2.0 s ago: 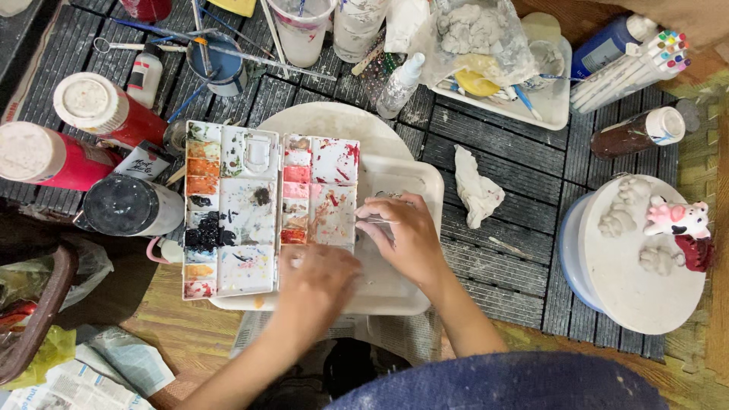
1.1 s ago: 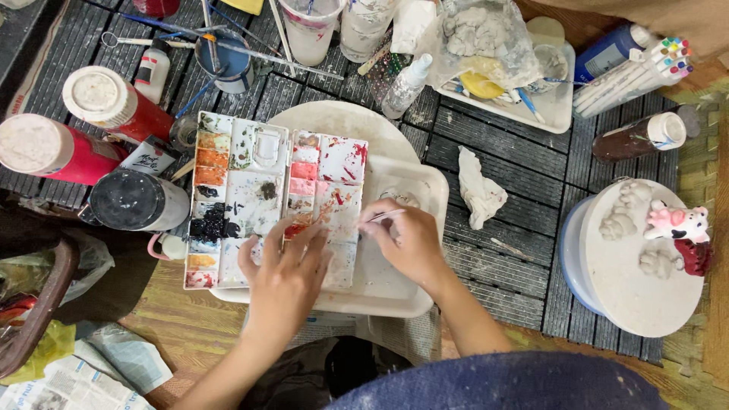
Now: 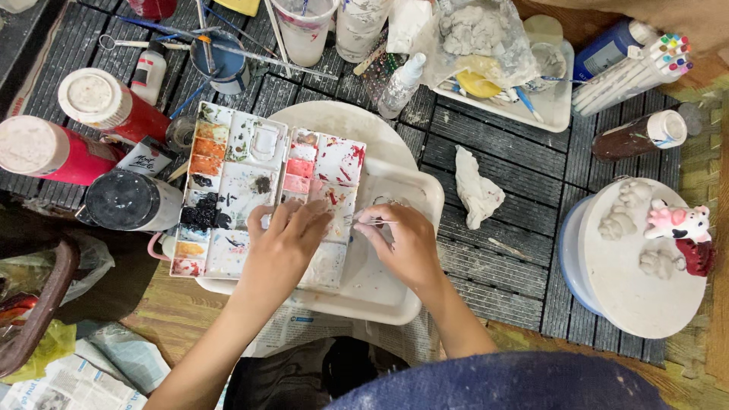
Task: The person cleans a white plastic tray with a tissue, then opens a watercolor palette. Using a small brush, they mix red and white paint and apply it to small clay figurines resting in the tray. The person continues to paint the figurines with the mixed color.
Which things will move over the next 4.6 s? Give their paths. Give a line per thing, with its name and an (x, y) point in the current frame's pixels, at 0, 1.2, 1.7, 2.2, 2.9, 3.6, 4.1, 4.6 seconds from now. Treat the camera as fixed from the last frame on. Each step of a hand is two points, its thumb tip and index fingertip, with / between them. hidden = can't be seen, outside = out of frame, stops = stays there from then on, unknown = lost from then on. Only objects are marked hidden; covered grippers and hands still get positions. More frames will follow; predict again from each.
thin pale pink brush: (375, 222) (361, 193) (362, 193) (365, 198) (350, 198) (448, 248) (430, 261) (384, 171)
small gray clay figurine: hidden hidden (400, 252) (400, 252) (400, 252) (400, 252) (410, 246) (400, 190)
left hand: (313, 238)/(322, 219) (311, 258)/(309, 236) (311, 255)/(309, 235) (312, 253)/(309, 234) (313, 250)/(306, 237) (313, 201)/(316, 200) (311, 193)/(304, 193) (323, 254)/(336, 243)
right hand: (357, 227)/(364, 215) (350, 198)/(353, 195) (348, 200)/(352, 198) (349, 205)/(352, 201) (341, 197)/(341, 192) (430, 247)/(430, 238) (395, 248)/(420, 253) (404, 192)/(408, 175)

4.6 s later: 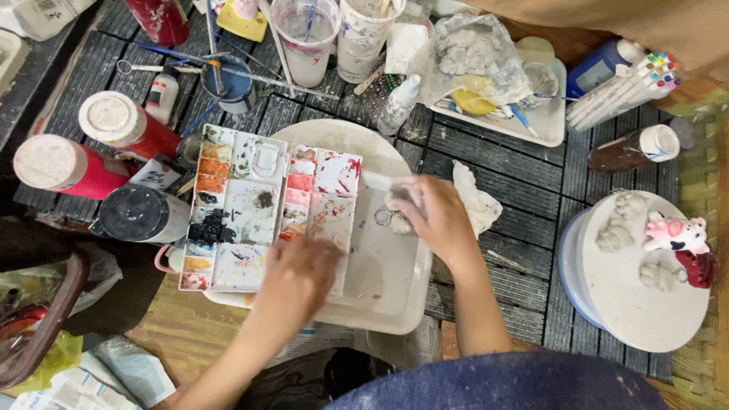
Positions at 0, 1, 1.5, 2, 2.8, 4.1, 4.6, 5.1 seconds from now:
thin pale pink brush: (382, 182) (353, 230) (343, 234) (339, 234) (355, 222) (346, 225) (349, 223) (378, 210)
left hand: (324, 264)/(337, 253) (338, 288)/(320, 253) (332, 288)/(314, 255) (332, 289)/(311, 257) (334, 290)/(311, 261) (301, 231)/(305, 226) (303, 215)/(307, 206) (359, 288)/(373, 278)
right hand: (401, 202)/(404, 185) (342, 231)/(340, 233) (335, 235)/(337, 232) (334, 235)/(336, 232) (339, 220)/(348, 219) (337, 229)/(340, 219) (339, 229)/(342, 217) (360, 217)/(361, 210)

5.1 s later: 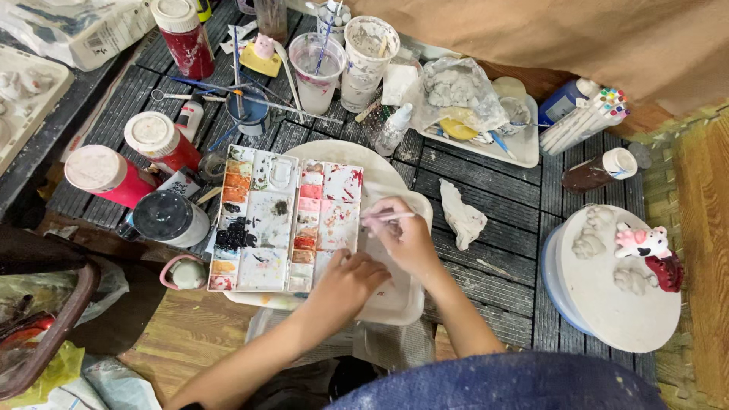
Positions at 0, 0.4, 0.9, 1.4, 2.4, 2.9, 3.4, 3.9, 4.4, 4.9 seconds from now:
thin pale pink brush: (387, 218) (351, 223) (345, 229) (349, 220) (352, 223) (353, 218) (365, 218) (375, 219) (360, 232) (357, 237)
left hand: (369, 286)/(382, 278) (334, 289)/(324, 271) (335, 298)/(321, 273) (343, 300)/(325, 268) (344, 300)/(321, 267) (345, 293)/(327, 266) (317, 241)/(319, 242) (336, 274)/(359, 256) (329, 288)/(324, 267) (332, 290)/(321, 266)
right hand: (371, 223)/(372, 217) (341, 231)/(345, 224) (337, 240)/(343, 234) (340, 223)/(348, 221) (345, 230)/(349, 227) (347, 224)/(351, 219) (352, 224)/(355, 215) (363, 224)/(368, 217) (347, 235)/(351, 232) (348, 239)/(351, 239)

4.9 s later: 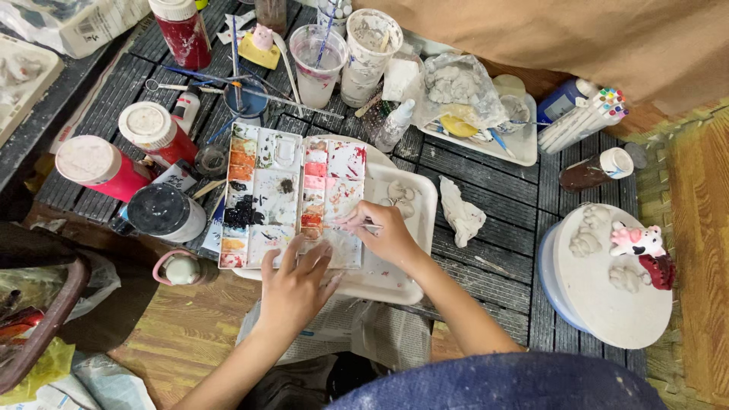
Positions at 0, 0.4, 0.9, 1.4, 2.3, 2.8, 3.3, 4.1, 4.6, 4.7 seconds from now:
thin pale pink brush: (360, 225) (357, 224) (366, 210) (367, 210) (371, 205) (367, 211) (366, 205) (368, 202) (361, 212) (360, 216)
left hand: (335, 278)/(324, 254) (337, 279)/(325, 253) (324, 244)/(319, 237) (317, 232)/(315, 235) (373, 280)/(384, 273) (314, 238)/(319, 229) (316, 237)/(320, 230) (371, 264)/(380, 259) (358, 285)/(371, 276) (351, 284)/(366, 277)
right hand: (351, 228)/(354, 227) (354, 227)/(355, 227) (353, 214)/(358, 212) (353, 213)/(359, 212) (355, 209)/(361, 207) (358, 216)/(362, 212) (359, 210)/(364, 206) (355, 208)/(360, 202) (350, 221)/(354, 215) (348, 226)/(353, 220)

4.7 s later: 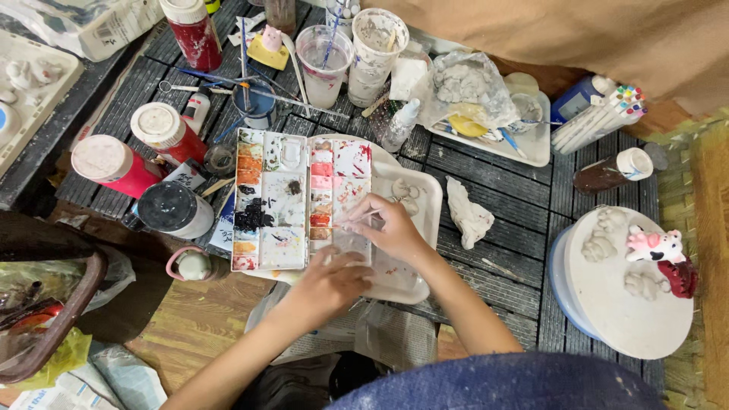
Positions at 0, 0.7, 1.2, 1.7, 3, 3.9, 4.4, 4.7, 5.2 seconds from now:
thin pale pink brush: (361, 216) (344, 237) (355, 227) (351, 226) (351, 228) (361, 222) (351, 232) (358, 224) (340, 241)
left hand: (352, 285)/(366, 278) (318, 262)/(311, 241) (317, 263)/(310, 245) (315, 263)/(309, 244) stops
right hand: (350, 227)/(355, 220) (340, 239)/(341, 232) (347, 228)/(351, 228) (348, 236)/(351, 229) (342, 240)/(347, 229) (349, 230)/(353, 224) (341, 235)/(347, 230) (348, 231)/(351, 223) (335, 243)/(340, 236)

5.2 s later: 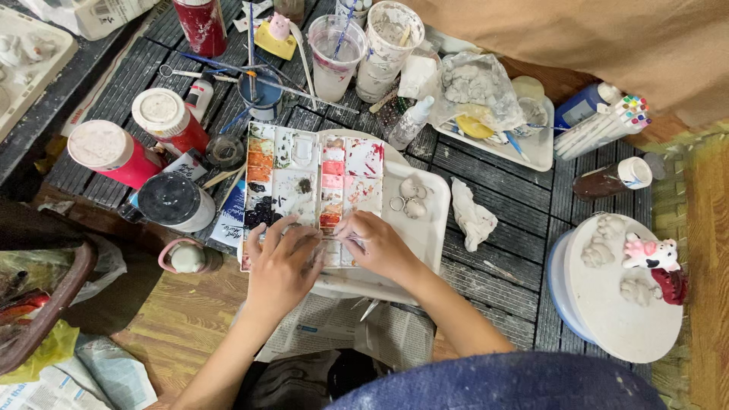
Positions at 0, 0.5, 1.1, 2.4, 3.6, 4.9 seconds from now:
thin pale pink brush: (346, 238) (363, 227) (360, 236) (364, 234) (387, 230) (367, 241)
left hand: (321, 255)/(316, 241) (321, 256)/(316, 242) (320, 257)/(317, 242) (321, 255)/(315, 238) (338, 243)/(331, 233) (340, 275)/(323, 249)
right hand: (341, 240)/(346, 233) (351, 236)/(355, 227) (350, 244)/(348, 240) (341, 231)/(356, 232) (366, 232)/(376, 229) (353, 243)/(361, 236)

